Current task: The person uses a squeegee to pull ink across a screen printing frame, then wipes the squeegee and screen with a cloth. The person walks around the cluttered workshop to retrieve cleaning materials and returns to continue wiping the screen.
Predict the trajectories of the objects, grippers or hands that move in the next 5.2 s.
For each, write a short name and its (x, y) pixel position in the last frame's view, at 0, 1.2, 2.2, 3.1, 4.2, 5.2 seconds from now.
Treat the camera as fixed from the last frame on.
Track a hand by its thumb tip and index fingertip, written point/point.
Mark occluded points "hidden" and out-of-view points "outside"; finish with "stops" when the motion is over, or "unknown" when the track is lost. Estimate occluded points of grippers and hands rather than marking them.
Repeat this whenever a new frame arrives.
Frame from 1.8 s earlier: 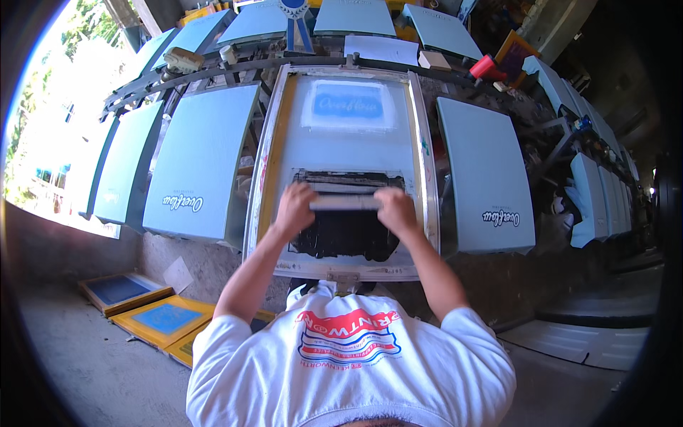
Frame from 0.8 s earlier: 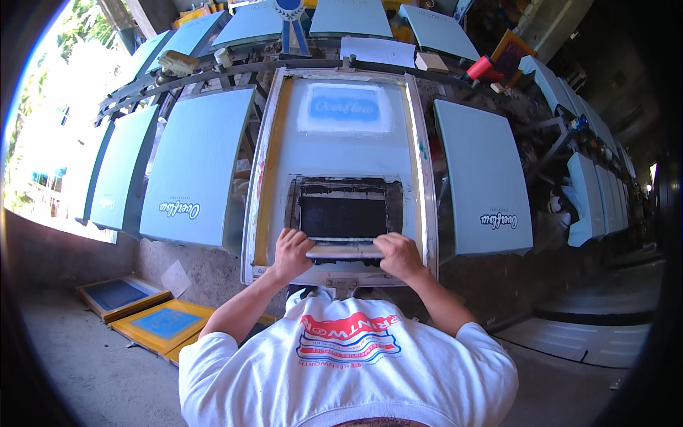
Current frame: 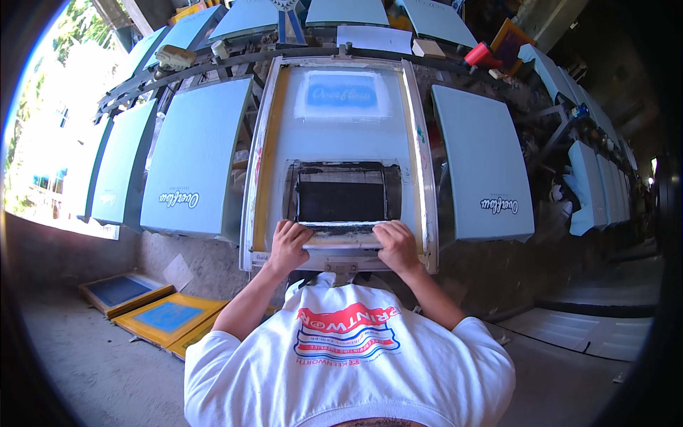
screen printing frame with blue logo stencil: (340, 153) (342, 157) (353, 143) (350, 153) stops
ink-stained squeegee: (343, 236) (345, 254) (351, 260) (348, 262) (341, 256) (349, 238)
left hand: (304, 249)/(310, 236) (246, 222)/(248, 235) (257, 219)/(258, 231) (253, 223)/(252, 237) (286, 270)/(296, 249) (312, 240)/(312, 232)
right hand: (384, 241)/(377, 232) (440, 229)/(440, 235) (454, 242)/(455, 247) (452, 243)/(453, 254) (381, 280)/(377, 257) (394, 236)/(385, 230)

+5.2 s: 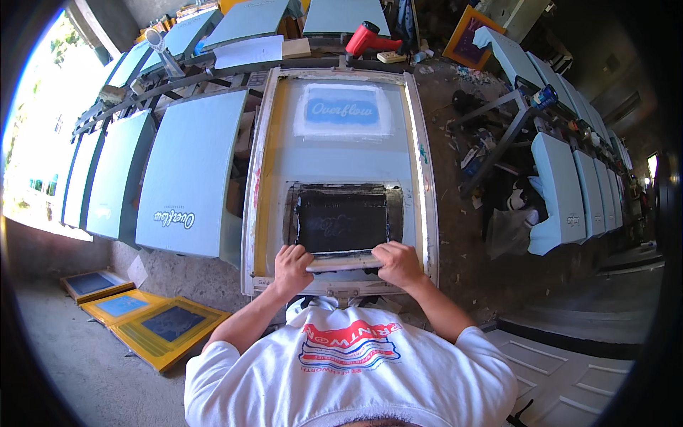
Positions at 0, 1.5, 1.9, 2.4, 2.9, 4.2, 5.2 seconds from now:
screen printing frame with blue logo stencil: (340, 171) (340, 171) (340, 171) (335, 173) (342, 174) (564, 254) (563, 213)
ink-stained squeegee: (344, 263) (336, 260) (335, 275) (335, 271) (333, 283) (516, 308) (544, 272)
left hand: (307, 265)/(308, 259) (298, 269)/(301, 260) (275, 284)/(283, 269) (240, 240)/(238, 250) (233, 242)/(230, 257) (498, 226)/(489, 234) (517, 229)/(513, 236)
right hand: (385, 258)/(377, 253) (377, 264)/(374, 259) (378, 290)/(372, 276) (427, 251)/(426, 253) (432, 268)/(430, 272) (542, 340)/(542, 339) (566, 279)/(566, 277)

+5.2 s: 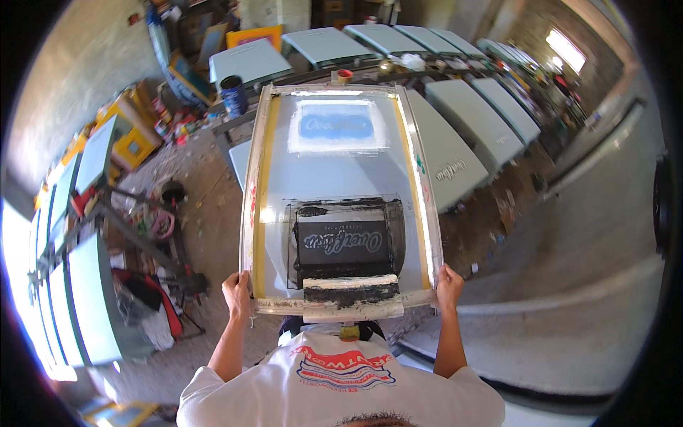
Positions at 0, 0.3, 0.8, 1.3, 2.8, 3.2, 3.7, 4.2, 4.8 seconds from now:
screen printing frame with blue logo stencil: (339, 192) (324, 185) (330, 175) (328, 176) (321, 180) stops
ink-stained squeegee: (352, 298) (368, 279) (377, 266) (370, 265) (339, 200) (363, 246) (353, 236) (317, 206) (340, 193)
left hand: (244, 272)/(249, 282) (261, 295)/(267, 302) (268, 293)/(276, 301) (268, 281)/(272, 296) (310, 220)/(313, 210) (333, 268)/(334, 256) (328, 262)/(327, 248) (291, 228)/(291, 216) (318, 215)/(318, 205)
right hand: (442, 268)/(444, 262) (440, 224)/(440, 220) (441, 202)/(439, 200) (434, 205)/(435, 203) (374, 188)/(369, 188) (393, 223)/(390, 223) (386, 220)/(378, 216) (349, 191)/(347, 191) (371, 175)/(365, 174)

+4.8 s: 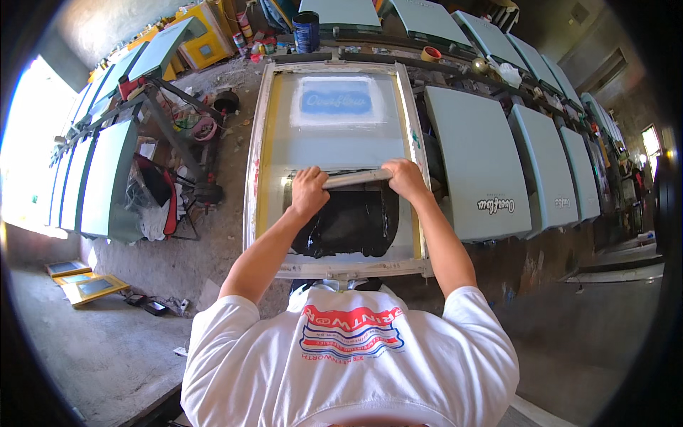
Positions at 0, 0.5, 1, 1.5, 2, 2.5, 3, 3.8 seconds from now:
screen printing frame with blue logo stencil: (337, 159) (337, 159) (337, 159) (337, 159) (337, 159) (331, 164) (404, 150) (489, 173)
ink-stained squeegee: (354, 179) (341, 235) (335, 247) (335, 259) (337, 265) (338, 264) (401, 259) (483, 260)
left hand: (322, 192)/(325, 182) (305, 238)/(309, 230) (301, 256)/(305, 246) (300, 270)/(305, 259) (240, 253)/(235, 243) (241, 238)/(246, 250) (293, 232)/(294, 248) (411, 245)/(407, 256)
right hand: (394, 175)/(388, 172) (382, 238)/(379, 233) (375, 246)/(371, 240) (374, 261)/(370, 254) (403, 263)/(400, 244) (430, 237)/(429, 241) (481, 233)/(481, 233) (528, 236)/(527, 235)

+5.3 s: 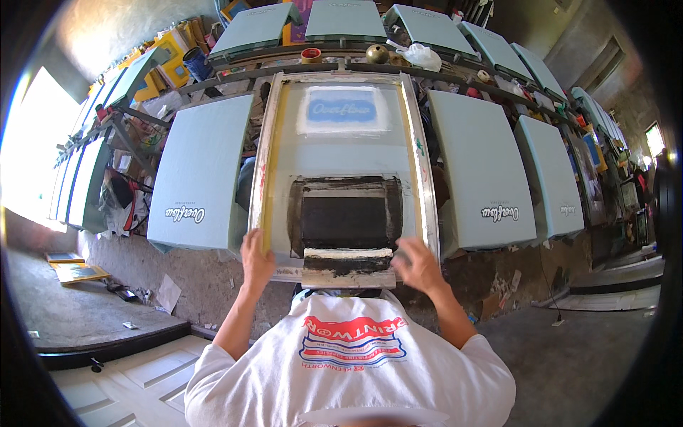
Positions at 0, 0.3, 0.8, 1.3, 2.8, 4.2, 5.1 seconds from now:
screen printing frame with blue logo stencil: (344, 167) (344, 167) (344, 167) (344, 167) (344, 167) (416, 144) (490, 176)
ink-stained squeegee: (348, 268) (346, 263) (345, 185) (344, 210) (347, 261) (417, 258) (492, 261)
left hand: (269, 250)/(261, 231) (300, 286)/(314, 262) (306, 191)/(312, 180) (308, 216)/(311, 208) (306, 276)/(314, 261) (311, 220)/(308, 239) (425, 245)/(421, 260)
right hand: (395, 266)/(400, 245) (385, 276)/(380, 261) (385, 188)/(384, 186) (386, 210)/(385, 209) (387, 269)/(382, 256) (498, 233)/(499, 229) (540, 234)/(538, 231)

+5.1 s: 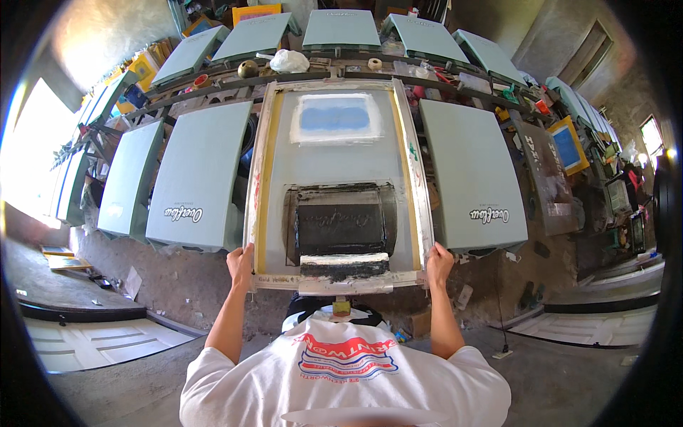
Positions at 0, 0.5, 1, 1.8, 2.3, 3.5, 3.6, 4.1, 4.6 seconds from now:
ink-stained squeegee: (345, 273) (342, 267) (342, 269) (340, 262) (340, 187) (337, 192) (336, 210) (338, 250) (340, 266)
left hand: (251, 245)/(250, 259) (250, 236)/(247, 250) (252, 236)/(248, 251) (297, 285)/(311, 266) (305, 191)/(309, 184) (303, 203)/(306, 195) (303, 217)/(306, 208) (302, 257)/(306, 246) (258, 260)/(258, 246)
right hand: (435, 247)/(437, 242) (432, 244)/(434, 239) (429, 246)/(431, 241) (378, 278)/(372, 261) (379, 190)/(376, 189) (375, 197)/(370, 192) (375, 214)/(367, 204) (375, 251)/(372, 243) (389, 279)/(382, 260)

